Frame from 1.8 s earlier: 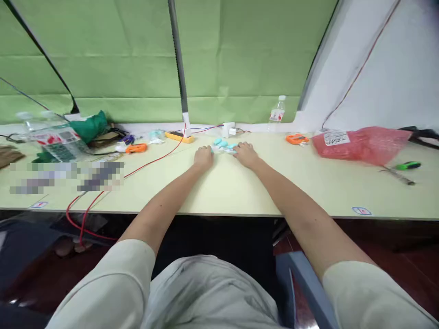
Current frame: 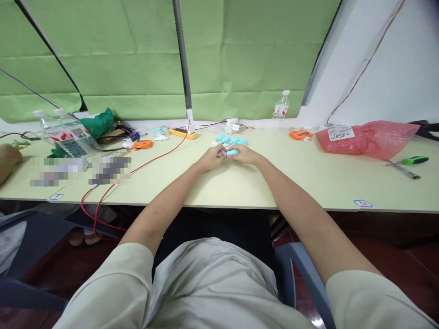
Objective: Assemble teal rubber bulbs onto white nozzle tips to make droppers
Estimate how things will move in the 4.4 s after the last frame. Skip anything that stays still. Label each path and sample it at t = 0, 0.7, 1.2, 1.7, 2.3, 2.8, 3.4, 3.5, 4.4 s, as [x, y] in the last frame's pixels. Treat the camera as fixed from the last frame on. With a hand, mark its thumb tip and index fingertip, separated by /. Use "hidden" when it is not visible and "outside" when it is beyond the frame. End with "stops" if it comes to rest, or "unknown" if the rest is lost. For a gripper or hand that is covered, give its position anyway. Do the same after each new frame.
white nozzle tip: [224, 152] [225, 154] [219, 151] [220, 149] [223, 150] [223, 147] [224, 145] [224, 145] [220, 143]
left hand: [226, 156]/[227, 153] [229, 153]/[223, 158] [223, 152]/[219, 150] [220, 154]/[219, 146] [227, 153]/[223, 148] [224, 141]/[221, 146] [225, 142]/[222, 145] [224, 142]/[221, 145] [220, 142]/[218, 140]
right hand: [228, 158]/[226, 153] [227, 157]/[230, 158] [229, 158]/[231, 152] [227, 155]/[227, 151] [226, 158]/[226, 151] [222, 151]/[222, 151] [223, 150]/[223, 151] [223, 149]/[223, 150] [225, 147]/[225, 143]

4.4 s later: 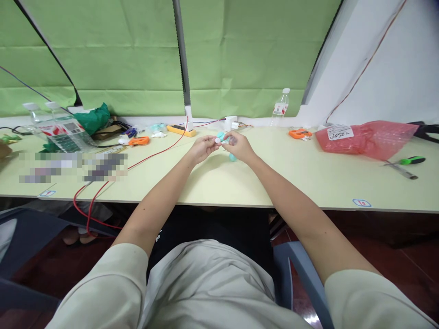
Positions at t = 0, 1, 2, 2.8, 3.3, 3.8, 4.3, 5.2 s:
left hand: [218, 141]/[217, 139] [224, 145]/[221, 142] [227, 149]/[220, 142] [224, 147]/[217, 142] [225, 146]/[217, 141] [225, 147]/[217, 142] [224, 143]/[219, 137] [221, 143]/[220, 135]
right hand: [223, 145]/[224, 141] [225, 145]/[225, 142] [223, 149]/[224, 149] [223, 148]/[223, 149] [226, 148]/[226, 148] [224, 147]/[224, 150] [222, 145]/[224, 146] [221, 144]/[224, 144]

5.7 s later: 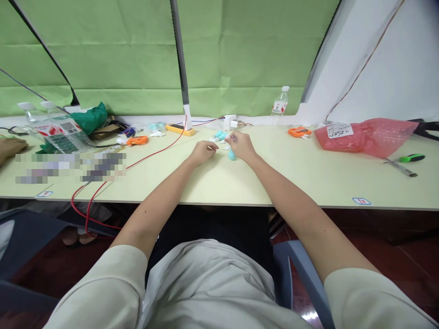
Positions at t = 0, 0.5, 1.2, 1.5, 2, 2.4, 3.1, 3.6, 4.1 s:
white nozzle tip: [228, 139] [227, 140] [228, 138] [229, 138] [226, 139] [222, 141] [233, 131] [227, 138] [226, 139]
left hand: [215, 152]/[218, 151] [214, 157]/[221, 154] [215, 155]/[219, 153] [214, 152]/[218, 150] [213, 148]/[216, 142] [217, 143]/[214, 140] [205, 146]/[205, 144] [205, 153]/[207, 152] [205, 154]/[207, 153]

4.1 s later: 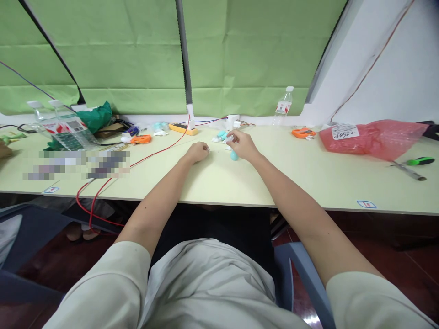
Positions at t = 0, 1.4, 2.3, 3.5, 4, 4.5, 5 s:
left hand: [208, 153]/[209, 153] [223, 142]/[225, 144] [225, 142]/[229, 140] [229, 144]/[226, 145] [228, 144]/[231, 142] [227, 142]/[230, 144] [225, 142]/[226, 143]

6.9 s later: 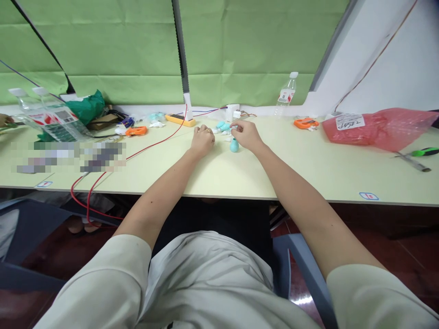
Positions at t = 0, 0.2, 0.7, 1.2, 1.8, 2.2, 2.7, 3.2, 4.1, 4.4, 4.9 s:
white nozzle tip: [232, 129] [232, 129] [242, 126] [232, 122] [206, 120] [204, 121] [197, 121] [199, 133] [200, 146] [199, 144] [200, 136]
left hand: [213, 142]/[216, 145] [212, 143]/[216, 143] [212, 133]/[216, 134] [218, 129]/[221, 126] [207, 123]/[200, 121] [203, 122]/[207, 118] [197, 119]/[198, 117] [199, 134]/[198, 132] [199, 149]/[200, 149] [197, 147]/[198, 147] [200, 138]/[202, 134]
right hand: [234, 132]/[230, 129] [234, 132]/[230, 130] [242, 123]/[244, 122] [229, 125]/[232, 122] [236, 120]/[234, 121] [239, 127]/[235, 129] [242, 128]/[238, 129] [243, 128]/[238, 129] [247, 132]/[242, 132] stops

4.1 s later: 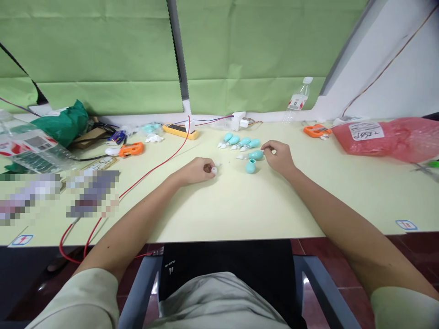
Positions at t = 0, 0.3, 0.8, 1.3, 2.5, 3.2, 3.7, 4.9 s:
white nozzle tip: [214, 170] [212, 167] [211, 155] [216, 156] [217, 158] hidden hidden hidden
teal rubber bulb with nozzle: [255, 155] [255, 155] [255, 155] [255, 155] [248, 145] [242, 156] [243, 151] [244, 151]
small translucent nozzle cap: [240, 157] [240, 157] [240, 157] [240, 157] [235, 148] [228, 153] [217, 145] [230, 153]
left hand: [214, 175]/[215, 173] [211, 172]/[212, 171] [212, 159]/[213, 153] [214, 159]/[216, 152] [214, 151]/[214, 141] [227, 147]/[224, 152] [217, 135]/[221, 146] [232, 153]/[229, 156]
right hand: [267, 150]/[261, 151] [266, 151]/[261, 152] [266, 150]/[260, 152] [267, 149]/[261, 149] [248, 142]/[245, 143] [236, 160]/[236, 161] [247, 138]/[234, 152] [227, 158]/[232, 163]

